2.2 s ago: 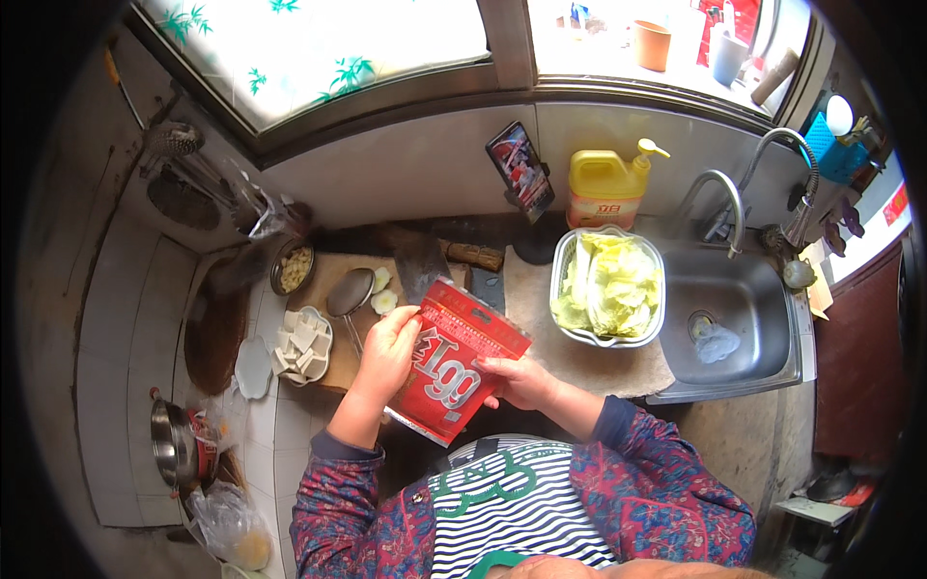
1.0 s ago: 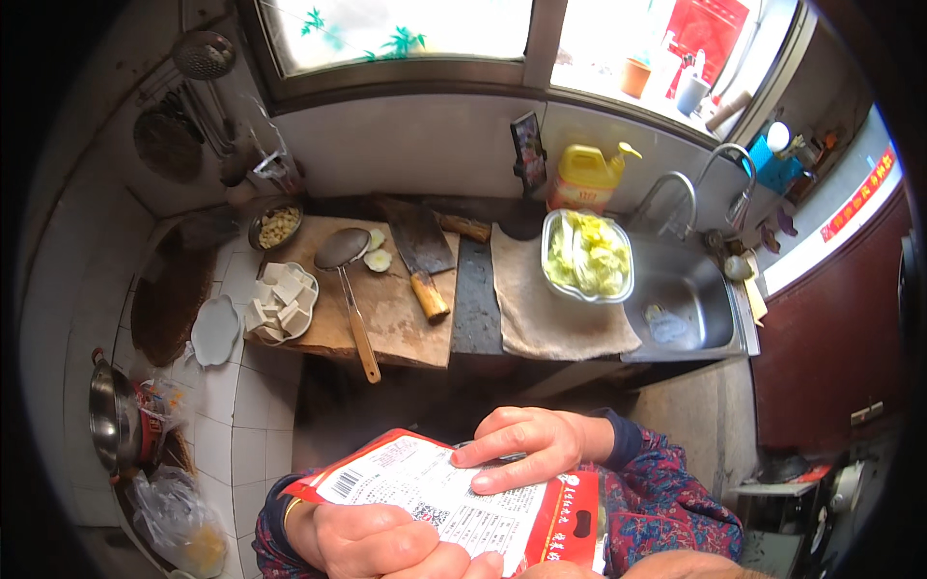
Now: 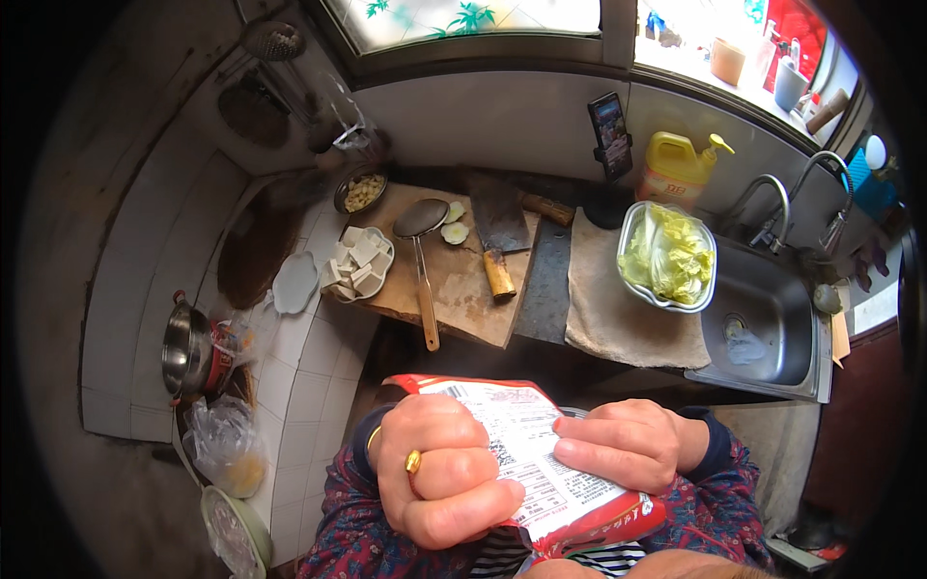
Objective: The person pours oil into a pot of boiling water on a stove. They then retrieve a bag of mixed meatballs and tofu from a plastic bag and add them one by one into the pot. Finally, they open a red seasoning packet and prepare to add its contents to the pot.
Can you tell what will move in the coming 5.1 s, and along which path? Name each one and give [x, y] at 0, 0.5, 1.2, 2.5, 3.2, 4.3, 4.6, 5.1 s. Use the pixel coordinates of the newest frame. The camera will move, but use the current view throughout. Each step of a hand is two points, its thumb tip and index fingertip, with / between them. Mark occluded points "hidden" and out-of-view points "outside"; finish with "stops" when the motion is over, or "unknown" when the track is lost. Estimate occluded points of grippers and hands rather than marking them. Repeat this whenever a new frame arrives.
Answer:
red seasoning packet: [524, 460] [542, 454] [490, 382] [570, 308] [583, 308] [588, 308] [590, 310] [577, 305]
red packet top strip: hidden hidden hidden hidden [757, 316] [540, 177] stops
left hand: [529, 496]/[520, 483] [486, 416]/[500, 386] [400, 288]/[432, 273] [551, 309]/[556, 293] [563, 305]/[567, 297] [564, 306]/[574, 293] [564, 309]/[574, 295] [563, 316]/[571, 302]
right hand: [578, 473]/[559, 438] [580, 464]/[569, 422] [527, 418]/[508, 358] [574, 325]/[567, 304] [726, 377]/[698, 348] [607, 299]/[586, 289] [603, 309]/[581, 300] [596, 318]/[582, 308]

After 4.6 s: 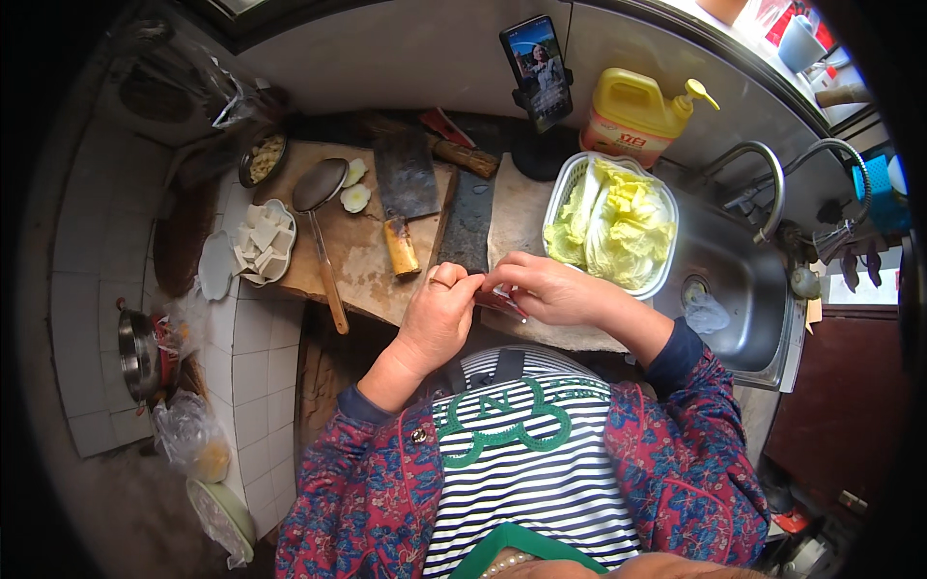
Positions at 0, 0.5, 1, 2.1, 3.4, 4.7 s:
red seasoning packet: [501, 301] [484, 295] [487, 300] [493, 304] [497, 298] [492, 273]
left hand: [471, 298]/[481, 283] [468, 307]/[477, 292] [468, 314]/[475, 304] [479, 316]/[480, 315] [494, 327]/[498, 322] [481, 310]/[489, 304]
right hand: [518, 300]/[490, 290] [508, 311]/[491, 299] [515, 310]/[509, 300] [510, 331]/[511, 321] [519, 305]/[520, 305] [529, 296]/[530, 297]

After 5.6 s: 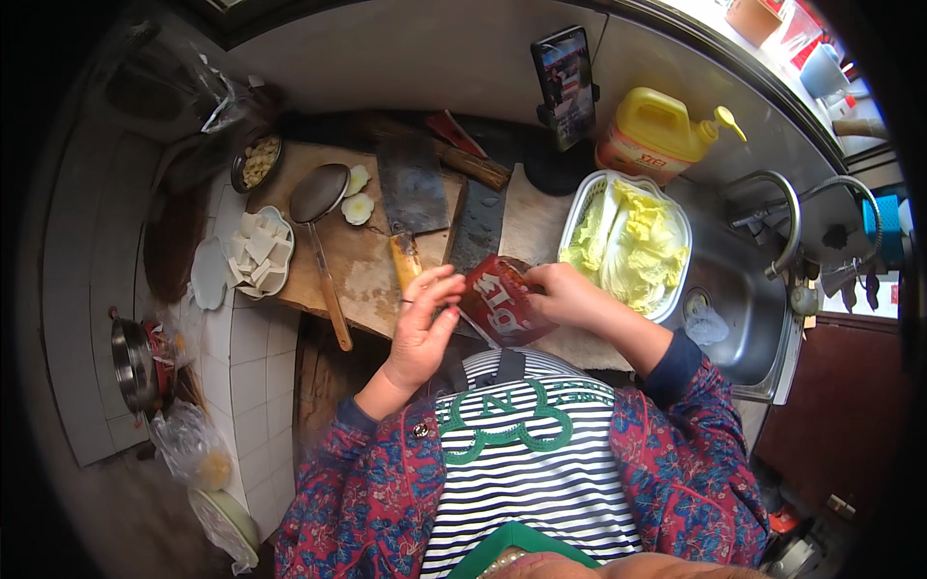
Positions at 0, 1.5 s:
red seasoning packet: [500, 301] [294, 210]
left hand: [457, 314]/[462, 282] [262, 235]/[266, 225]
right hand: [528, 298]/[522, 287] [516, 273]/[501, 260]

